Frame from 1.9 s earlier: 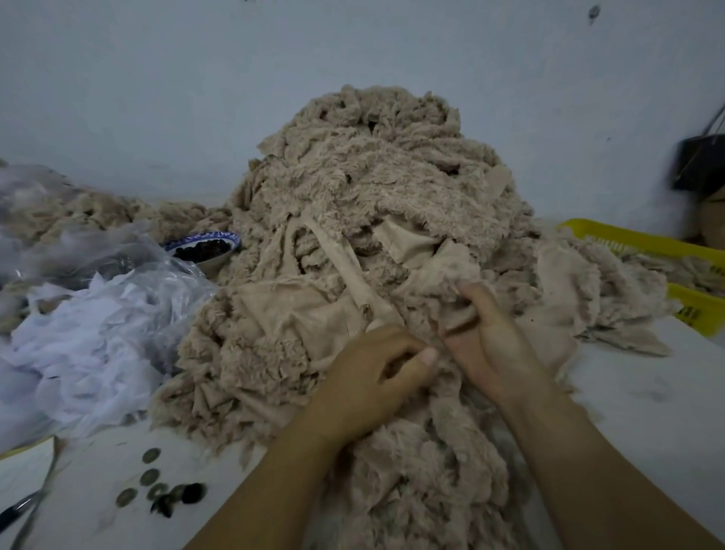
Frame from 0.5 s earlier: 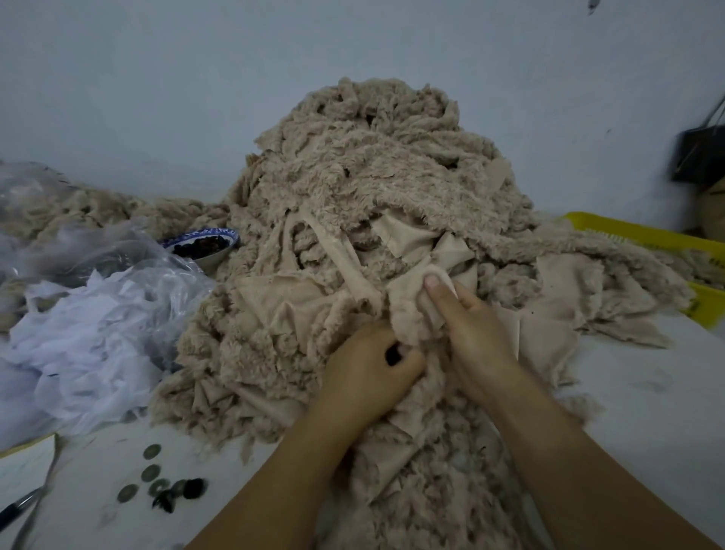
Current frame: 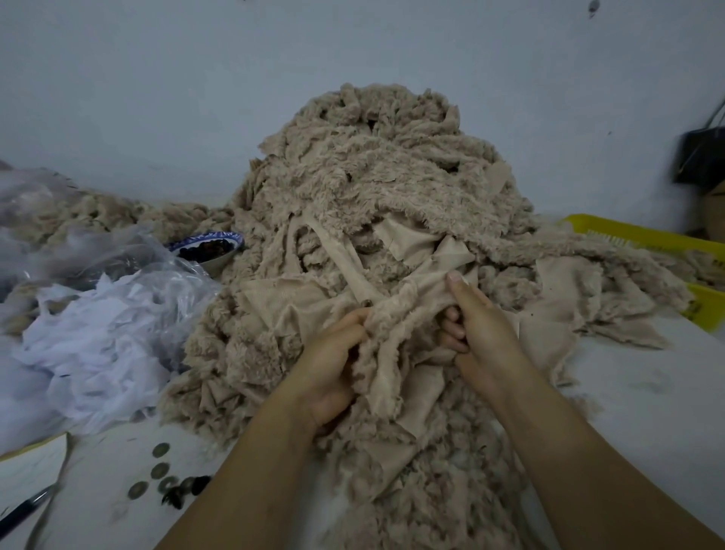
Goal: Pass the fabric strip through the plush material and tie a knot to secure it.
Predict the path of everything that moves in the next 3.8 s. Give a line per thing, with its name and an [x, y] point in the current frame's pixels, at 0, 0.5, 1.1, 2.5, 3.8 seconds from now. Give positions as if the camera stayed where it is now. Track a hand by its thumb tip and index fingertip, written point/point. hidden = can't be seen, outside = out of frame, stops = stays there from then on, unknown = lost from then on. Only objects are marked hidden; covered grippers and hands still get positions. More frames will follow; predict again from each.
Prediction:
beige plush fabric with attached strips: [402, 335] [404, 360] [426, 428] [441, 325] [426, 291]
left hand: [379, 336]/[398, 320] [372, 308]/[397, 313] [444, 392]/[459, 390] [442, 344]/[430, 329] [427, 258]/[425, 259]
right hand: [447, 275]/[445, 285] [444, 297]/[458, 337] [424, 382]/[436, 420] [459, 211]/[436, 218] [401, 195]/[403, 210]

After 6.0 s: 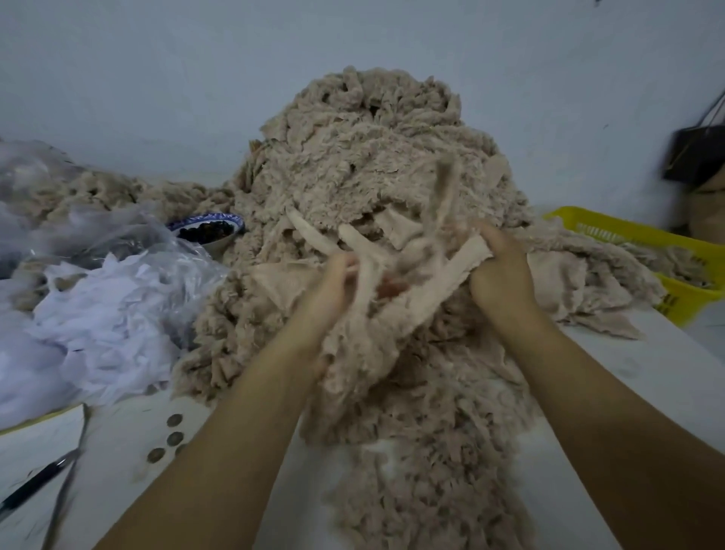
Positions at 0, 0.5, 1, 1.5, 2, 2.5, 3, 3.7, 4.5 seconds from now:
beige plush fabric with attached strips: [385, 312] [390, 328] [407, 341] [394, 329] [422, 327] [428, 314] [391, 300] [393, 274] [391, 315]
left hand: [357, 242]/[388, 264] [367, 244]/[399, 251] [513, 390]/[503, 419] [364, 236]/[388, 282] [409, 281]/[409, 312] [411, 290]/[413, 275] [357, 269]/[362, 269] [347, 212]/[377, 226] [393, 243]/[405, 269]
right hand: [464, 252]/[438, 244] [446, 327]/[440, 332] [402, 293]/[406, 323] [396, 284]/[401, 318] [427, 252]/[403, 283] [438, 270]/[441, 255] [462, 284]/[446, 269] [461, 257]/[455, 264] [394, 244]/[392, 249]

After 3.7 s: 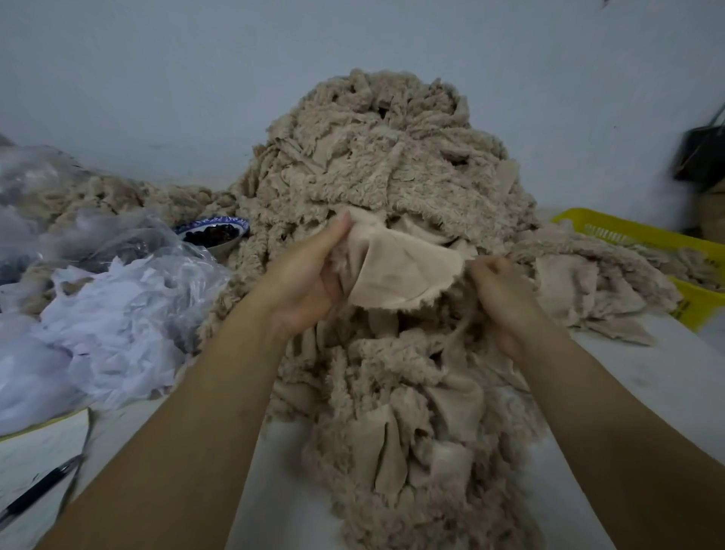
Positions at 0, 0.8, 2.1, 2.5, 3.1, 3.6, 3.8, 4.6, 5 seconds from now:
beige plush fabric with attached strips: [399, 278] [397, 320] [385, 325] [414, 296] [361, 321] [384, 299] [389, 294] [397, 307] [420, 335]
left hand: [352, 215]/[383, 230] [399, 247]/[411, 273] [407, 257]/[406, 285] [402, 271]/[382, 303] [317, 232]/[325, 251] [398, 222]/[383, 263] [390, 204]/[372, 242] [400, 217]/[389, 256] [390, 248]/[406, 273]
right hand: [469, 261]/[463, 268] [400, 248]/[398, 252] [444, 231]/[431, 267] [436, 241]/[420, 256] [394, 320]/[438, 365] [392, 283]/[392, 283] [401, 246]/[401, 269] [414, 254]/[397, 272] [420, 281]/[398, 289]

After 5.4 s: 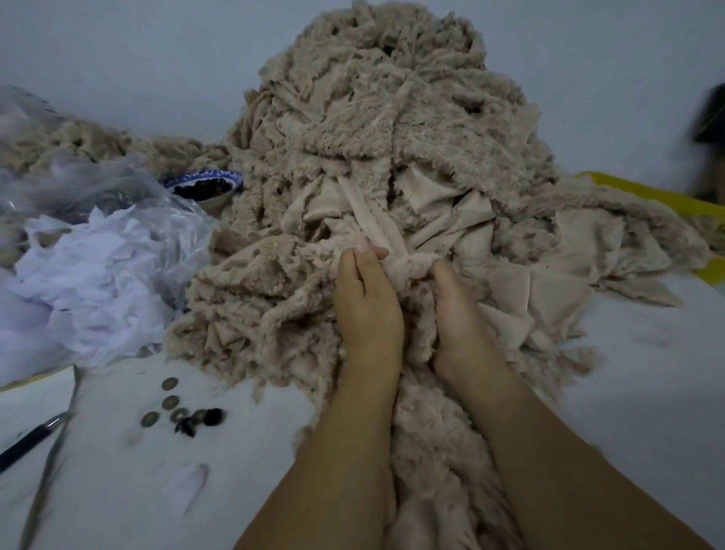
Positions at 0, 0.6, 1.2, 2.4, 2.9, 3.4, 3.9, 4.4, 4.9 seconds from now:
beige plush fabric with attached strips: [413, 295] [439, 262] [413, 293] [409, 276] [397, 275] [404, 262] [393, 270] [399, 268] [415, 278]
left hand: [357, 242]/[388, 257] [382, 186]/[382, 198] [393, 297]/[408, 296] [376, 231]/[400, 244] [373, 244]/[388, 245] [366, 256]/[366, 273] [358, 248]/[378, 251] [389, 258]/[409, 262] [431, 289]/[448, 299]
right hand: [417, 267]/[393, 270] [449, 175]/[430, 198] [440, 262]/[391, 280] [406, 249]/[384, 264] [431, 249]/[429, 230] [467, 216]/[446, 222] [400, 253]/[399, 261] [416, 242]/[415, 240] [462, 230]/[436, 235]

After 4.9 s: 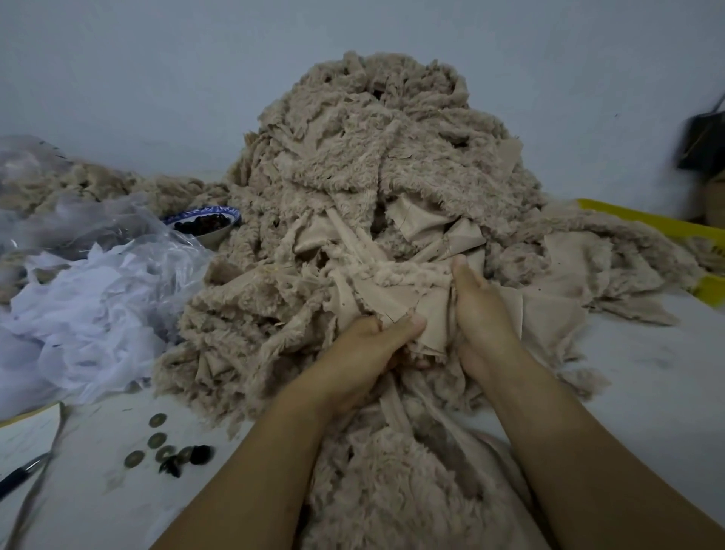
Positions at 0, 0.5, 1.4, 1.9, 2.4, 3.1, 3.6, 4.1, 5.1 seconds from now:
beige plush fabric with attached strips: [408, 304] [393, 309] [367, 274] [400, 283] [398, 285] [387, 282] [395, 311] [424, 300] [398, 286]
left hand: [424, 314]/[441, 324] [322, 270]/[329, 282] [319, 257]/[339, 249] [373, 256]/[379, 249] [382, 262]/[411, 281] [371, 269]/[380, 295] [276, 259]/[291, 259] [396, 292]/[379, 318] [317, 271]/[309, 309]
right hand: [452, 255]/[428, 261] [412, 262]/[420, 292] [402, 259]/[385, 282] [428, 256]/[422, 245] [389, 294]/[382, 280] [367, 297]/[365, 279] [463, 248]/[435, 267] [499, 240]/[459, 249] [495, 238]/[490, 234]

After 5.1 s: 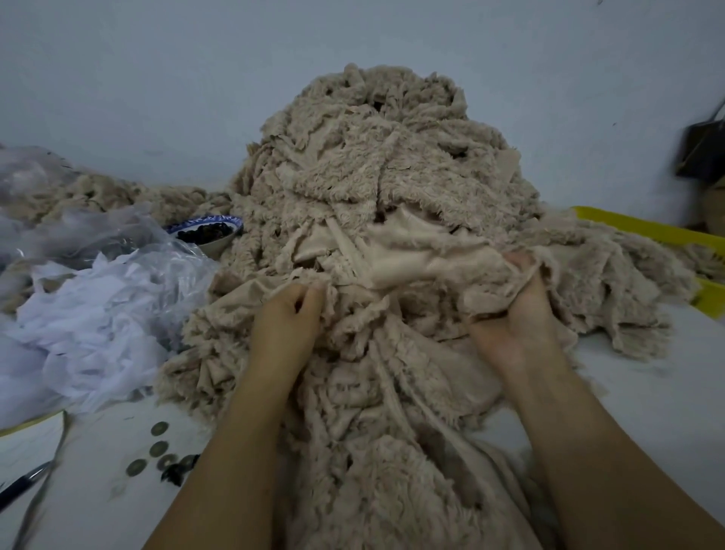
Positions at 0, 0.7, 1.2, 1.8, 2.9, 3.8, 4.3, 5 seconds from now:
beige plush fabric with attached strips: [397, 295] [371, 296] [377, 284] [392, 280] [395, 297] [398, 286] [366, 317] [404, 305]
left hand: [317, 280]/[310, 318] [340, 279]/[343, 282] [373, 284]/[369, 318] [391, 299]/[391, 313] [357, 292]/[356, 242] [382, 297]/[395, 285] [296, 293]/[320, 267] [353, 297]/[357, 289]
right hand: [491, 248]/[485, 245] [468, 247]/[443, 258] [377, 303]/[359, 306] [399, 273]/[376, 298] [413, 287]/[391, 285] [382, 287]/[373, 301] [336, 388]/[352, 363] [492, 254]/[501, 273]

